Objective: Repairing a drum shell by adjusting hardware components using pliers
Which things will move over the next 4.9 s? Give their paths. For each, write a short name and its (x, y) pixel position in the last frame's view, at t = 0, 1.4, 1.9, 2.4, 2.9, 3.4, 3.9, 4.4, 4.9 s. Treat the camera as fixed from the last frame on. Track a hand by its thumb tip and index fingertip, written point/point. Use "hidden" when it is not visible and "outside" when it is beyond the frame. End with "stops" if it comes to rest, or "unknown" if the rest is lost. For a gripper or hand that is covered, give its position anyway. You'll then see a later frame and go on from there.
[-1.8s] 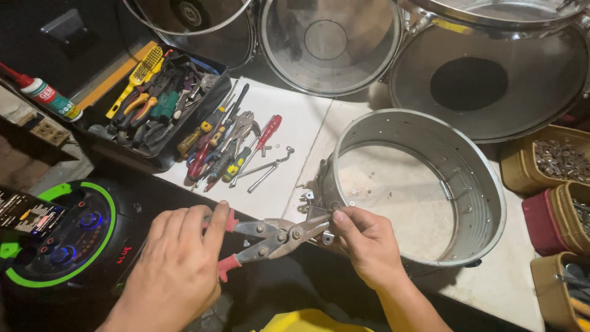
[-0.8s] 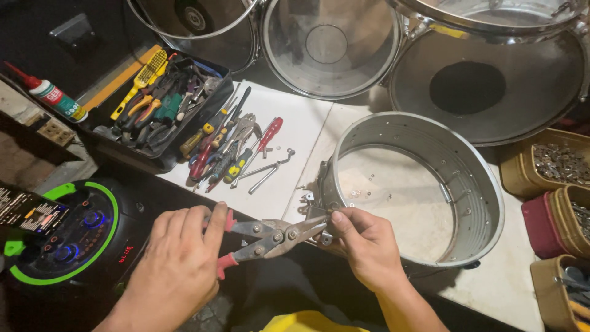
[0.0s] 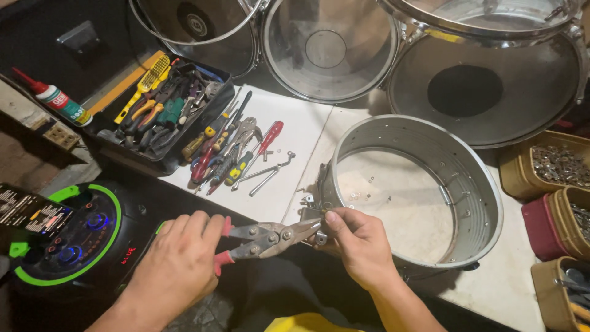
red-handled tin snips: (247, 242) (229, 247) (225, 241) (248, 229) (247, 233) (258, 218) (268, 190) (283, 173) (271, 189)
small metal drum bracket: (316, 226) (333, 205) (339, 220) (355, 210) (359, 208) (363, 212) (371, 220) (395, 227) (392, 246)
left hand: (217, 253)/(219, 233) (240, 294)/(250, 268) (237, 281)/(243, 260) (244, 259)/(241, 255) (242, 262)/(240, 258) (257, 238)/(250, 220) (266, 203)/(256, 188) (279, 169)/(279, 170) (383, 243)/(386, 233)
right hand: (330, 213)/(322, 226) (350, 197)/(326, 203) (356, 210)/(338, 214) (363, 206)/(354, 203) (362, 205)/(358, 200) (367, 208)/(364, 200) (378, 216)/(375, 207) (382, 222)/(383, 226) (402, 230)/(367, 216)

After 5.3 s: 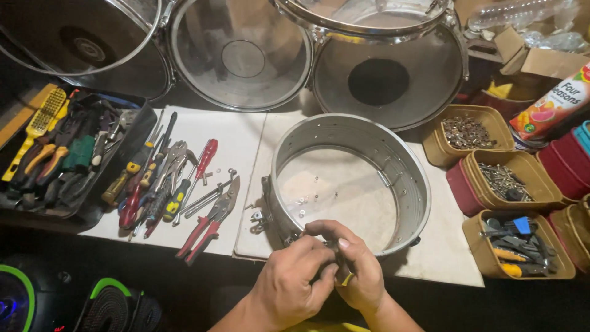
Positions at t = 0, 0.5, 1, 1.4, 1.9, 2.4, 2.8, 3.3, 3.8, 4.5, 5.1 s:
red-handled tin snips: (211, 220) (211, 220) (211, 220) (211, 220) (211, 220) (211, 220) (211, 220) (211, 220) (211, 220) (210, 219) (234, 241)
small metal drum bracket: (339, 263) (336, 267) (318, 251) (310, 253) (311, 255) (311, 253) (309, 254) (300, 251) (299, 249) (325, 220) (329, 220)
left hand: (331, 264)/(334, 258) (327, 266)/(325, 266) (318, 263)/(309, 264) (302, 267)/(297, 267) (304, 261)/(306, 249) (304, 259)/(302, 257) (301, 260)/(302, 251) (289, 254)/(296, 251) (289, 258)/(292, 259) (214, 236)/(205, 226) (216, 252)/(200, 247)
right hand: (342, 244)/(309, 231) (338, 248)/(307, 233) (322, 261)/(310, 231) (317, 249)/(300, 235) (325, 238)/(297, 230) (322, 246)/(299, 232) (318, 257)/(305, 226) (301, 265)/(298, 245) (308, 257)/(302, 243) (333, 230)/(323, 222) (338, 227)/(324, 221)

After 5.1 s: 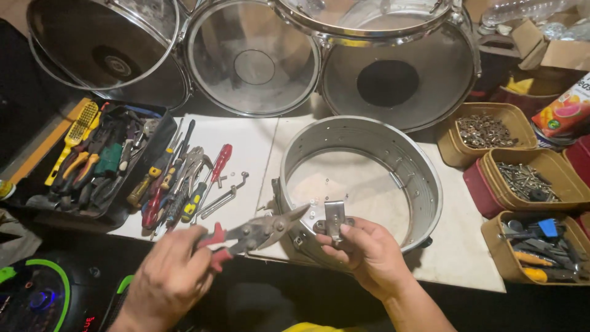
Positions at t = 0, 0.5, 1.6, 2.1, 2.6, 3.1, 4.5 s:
red-handled tin snips: (238, 240) (230, 198) (285, 266) (268, 251) (264, 256) (263, 258) (260, 260)
small metal drum bracket: (334, 221) (338, 221) (336, 220) (333, 225) (326, 232) (326, 230) (324, 235)
left hand: (221, 249)/(208, 245) (185, 223)/(209, 192) outside/(287, 302) (239, 297)/(248, 263) (241, 275)/(234, 263) (236, 268)/(234, 263) (237, 272)/(236, 253)
right hand: (341, 227)/(329, 223) (347, 227)/(334, 223) (342, 225)/(335, 228) (338, 232)/(326, 233) (334, 238)/(321, 240) (333, 237)/(321, 239) (334, 241)/(318, 246)

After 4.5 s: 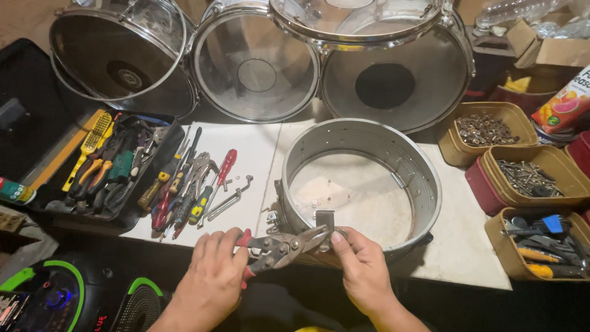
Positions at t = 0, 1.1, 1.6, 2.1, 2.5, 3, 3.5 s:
red-handled tin snips: (265, 253) (274, 258) (283, 268) (286, 275) (290, 282) (288, 273) (262, 282)
small metal drum bracket: (325, 229) (332, 225) (342, 231) (341, 230) (341, 232) (342, 225) (340, 225)
left hand: (243, 267)/(242, 248) (249, 272)/(249, 270) (265, 285)/(271, 267) (270, 294)/(270, 255) (271, 311)/(283, 266) (272, 314)/(294, 278) (248, 322)/(268, 290)
right hand: (335, 234)/(320, 240) (332, 240)/(326, 236) (317, 236)/(313, 213) (318, 234)/(329, 204) (321, 239)/(325, 214) (343, 225)/(323, 211) (319, 234)/(322, 212)

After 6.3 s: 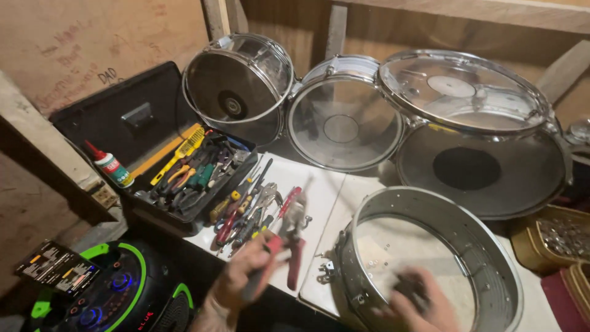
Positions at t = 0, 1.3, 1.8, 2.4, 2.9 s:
red-handled tin snips: (286, 238) (335, 278) (330, 271) (263, 212) hidden
small metal drum bracket: (412, 291) (369, 276) (358, 276) (399, 278) (464, 285)
left hand: (268, 256)/(279, 244) (330, 326)/(340, 329) outside/(331, 320) (259, 239)/(262, 219) (233, 193)/(225, 192)
right hand: (395, 295)/(401, 277) (336, 287)/(356, 258) (334, 275)/(352, 259) (369, 276)/(380, 261) (437, 277)/(450, 274)

